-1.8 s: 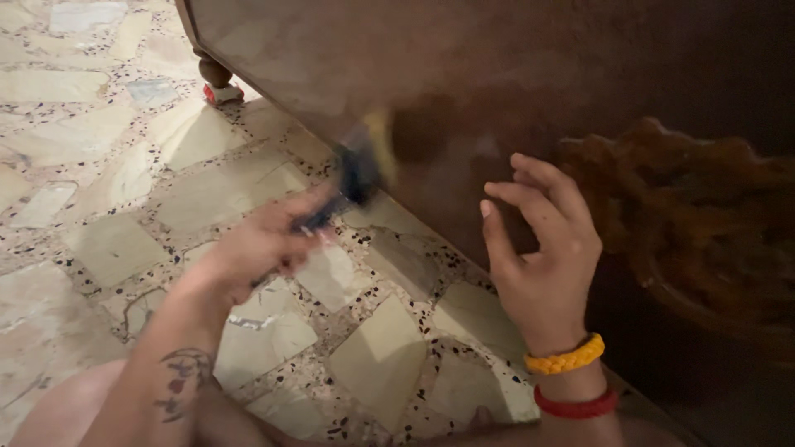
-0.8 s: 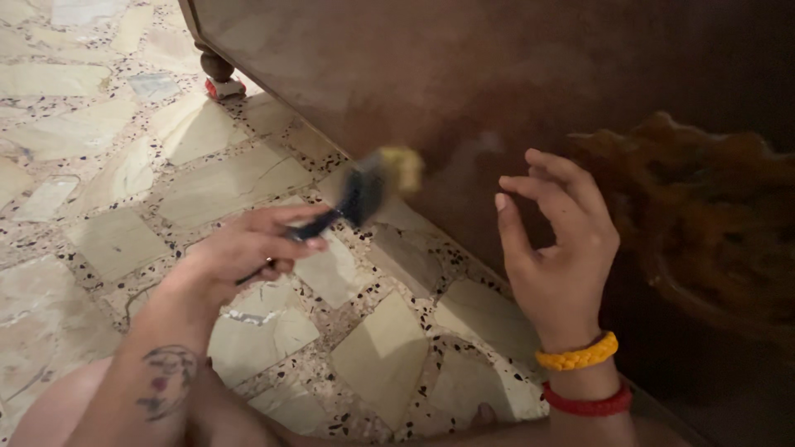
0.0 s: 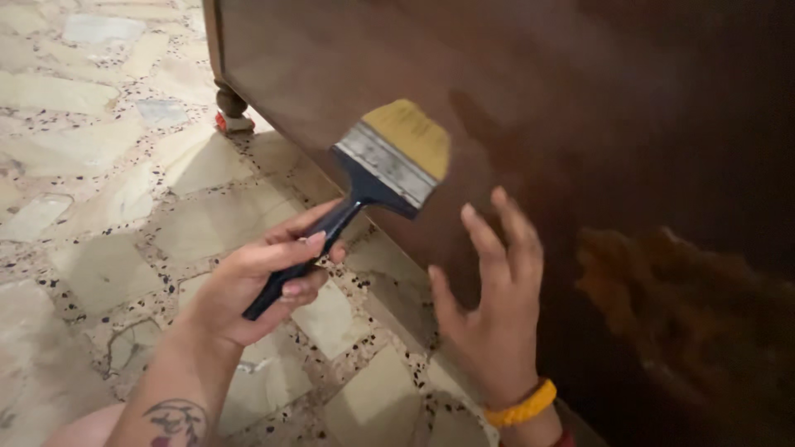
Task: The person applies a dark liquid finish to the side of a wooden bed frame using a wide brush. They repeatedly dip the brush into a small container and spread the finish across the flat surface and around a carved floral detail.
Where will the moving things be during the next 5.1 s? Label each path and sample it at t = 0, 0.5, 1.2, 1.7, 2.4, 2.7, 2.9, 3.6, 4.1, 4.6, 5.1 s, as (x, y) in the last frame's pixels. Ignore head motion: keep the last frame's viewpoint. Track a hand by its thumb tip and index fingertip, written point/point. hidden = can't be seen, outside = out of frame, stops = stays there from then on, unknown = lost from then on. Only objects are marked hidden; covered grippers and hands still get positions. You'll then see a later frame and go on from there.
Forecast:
wide paintbrush with dark blue handle: (370, 189) (345, 181) (338, 119) (306, 204) (334, 219) (339, 196) (395, 129) (398, 181) (379, 265) (444, 255) (518, 211)
left hand: (311, 242)/(347, 206) (200, 203)/(312, 174) (104, 167)/(173, 139) (126, 173)/(183, 148) (149, 184)/(196, 167) (146, 183)/(191, 165) (155, 183)/(199, 167) (196, 192)/(236, 184) (224, 202)/(261, 198) (241, 210)/(276, 206) (250, 216)/(281, 215)
right hand: (435, 267)/(462, 204) (347, 170)/(314, 102) (368, 135)/(368, 82) (332, 215)/(328, 204) (348, 209)/(340, 188) (367, 194)/(343, 173) (407, 132)/(387, 95) (418, 176)/(395, 143) (401, 257)/(384, 236) (473, 232)/(463, 194) (516, 187)/(529, 156)

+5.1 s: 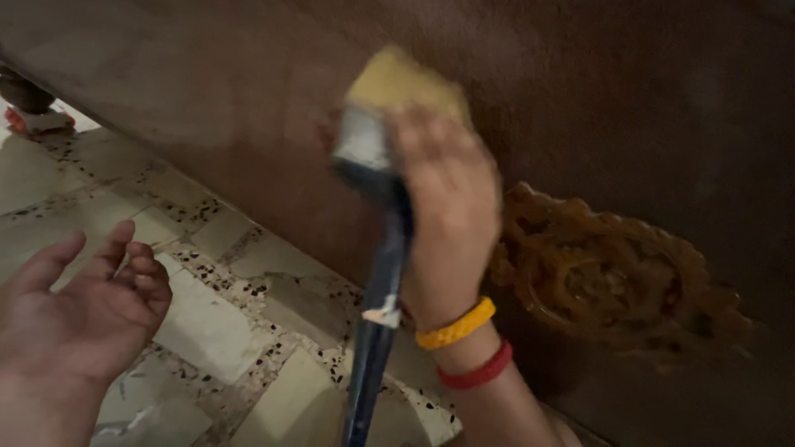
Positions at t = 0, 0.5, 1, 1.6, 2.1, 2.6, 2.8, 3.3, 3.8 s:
wide paintbrush with dark blue handle: (385, 192) (307, 289) (380, 281) (530, 310) (462, 288) (759, 331) (619, 277) outside (681, 286)
left hand: (73, 244)/(124, 234) (81, 248)/(130, 237) (88, 247)/(133, 239) (109, 251)/(155, 246) (150, 256)/(188, 253) (305, 250)/(303, 229) (532, 131)/(525, 77) outside outside
right hand: (379, 167)/(384, 132) (322, 290)/(302, 246) (409, 251)/(393, 220) (491, 272)/(495, 230) (484, 255)/(470, 218) (771, 283)/outside (625, 266)/(636, 228) outside (653, 270)/(656, 243)

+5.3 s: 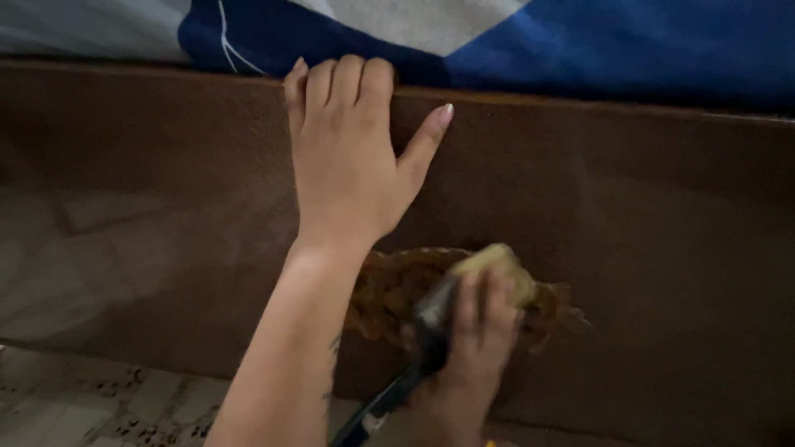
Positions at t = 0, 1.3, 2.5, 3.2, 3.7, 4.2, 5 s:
wide paintbrush with dark blue handle: (432, 338) (573, 354) (663, 256) (565, 231) (554, 212) (528, 225) (658, 244)
left hand: (444, 107)/(385, 81) (419, 120)/(367, 91) (422, 103)/(358, 37) (421, 113)/(365, 70) (419, 120)/(366, 77) (418, 127)/(366, 88) (413, 124)/(360, 85)
right hand: (410, 328)/(466, 279) (537, 314)/(567, 288) (586, 271)/(626, 235) (549, 258)/(577, 214) (537, 244)/(548, 174) (551, 267)/(548, 200) (622, 278)/(658, 237)

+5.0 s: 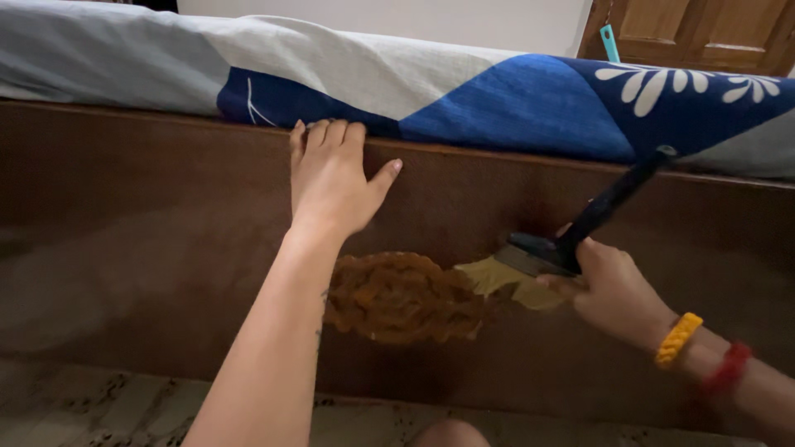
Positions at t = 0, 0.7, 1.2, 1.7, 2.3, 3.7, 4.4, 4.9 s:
wide paintbrush with dark blue handle: (555, 252) (488, 226) (555, 261) (482, 220) (581, 319) (499, 236) (497, 292) (465, 262)
left hand: (396, 164)/(359, 135) (396, 168)/(360, 136) (397, 165)/(359, 136) (379, 161)/(360, 136) (390, 162)/(364, 137) (386, 164)/(350, 134) (396, 167)/(363, 138) (397, 163)/(361, 129)
right hand: (534, 275)/(556, 248) (471, 250)/(486, 221) (547, 287)/(568, 268) (465, 242)/(483, 216) (571, 339)/(581, 314) (482, 248)/(494, 227) (485, 288)/(494, 269) (449, 276)/(460, 256)

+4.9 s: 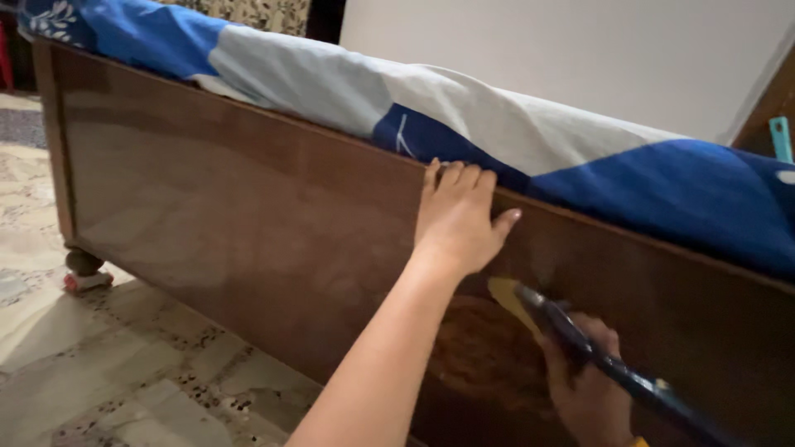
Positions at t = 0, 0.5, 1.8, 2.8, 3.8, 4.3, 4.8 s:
wide paintbrush with dark blue handle: (566, 330) (671, 316) (574, 272) (692, 347) (677, 355) (632, 272) (673, 389)
left hand: (517, 211)/(488, 173) (516, 210)/(488, 174) (495, 199)/(489, 178) (508, 201)/(494, 179) stops
right hand: (544, 339)/(562, 322) (596, 329)/(635, 307) (552, 298)/(583, 277) (678, 372)/(691, 341) (686, 396)/(696, 363) (611, 304)/(625, 276) (660, 414)/(688, 385)

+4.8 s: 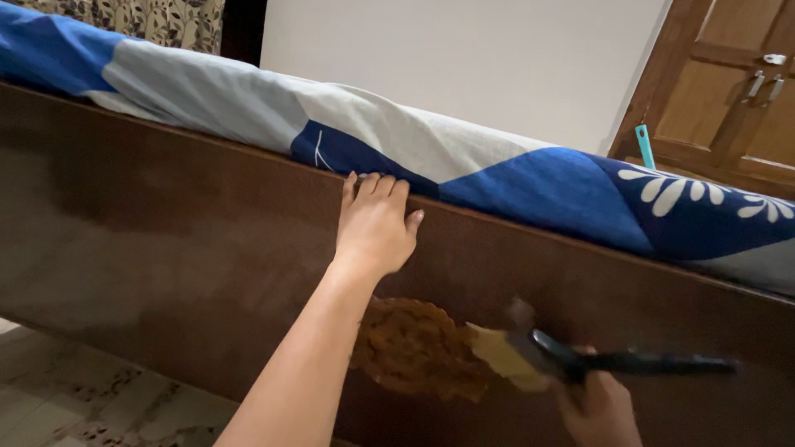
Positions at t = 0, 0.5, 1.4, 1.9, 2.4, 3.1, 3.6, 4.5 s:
wide paintbrush with dark blue handle: (562, 360) (618, 319) (569, 308) (535, 321) (559, 285) (478, 272) (360, 268) (316, 268)
left hand: (419, 214)/(404, 190) (422, 217)/(406, 193) (431, 215)/(411, 184) (428, 216)/(410, 191) (430, 219)/(409, 193) (375, 194)/(366, 189) (342, 177)/(331, 182) (343, 173)/(327, 173)
right hand: (553, 382)/(572, 355) (584, 332)/(610, 313) (555, 327)/(571, 307) (523, 344)/(543, 331) (550, 306)/(574, 282) (480, 299)/(496, 284) (383, 289)/(381, 261) (354, 293)/(345, 270)

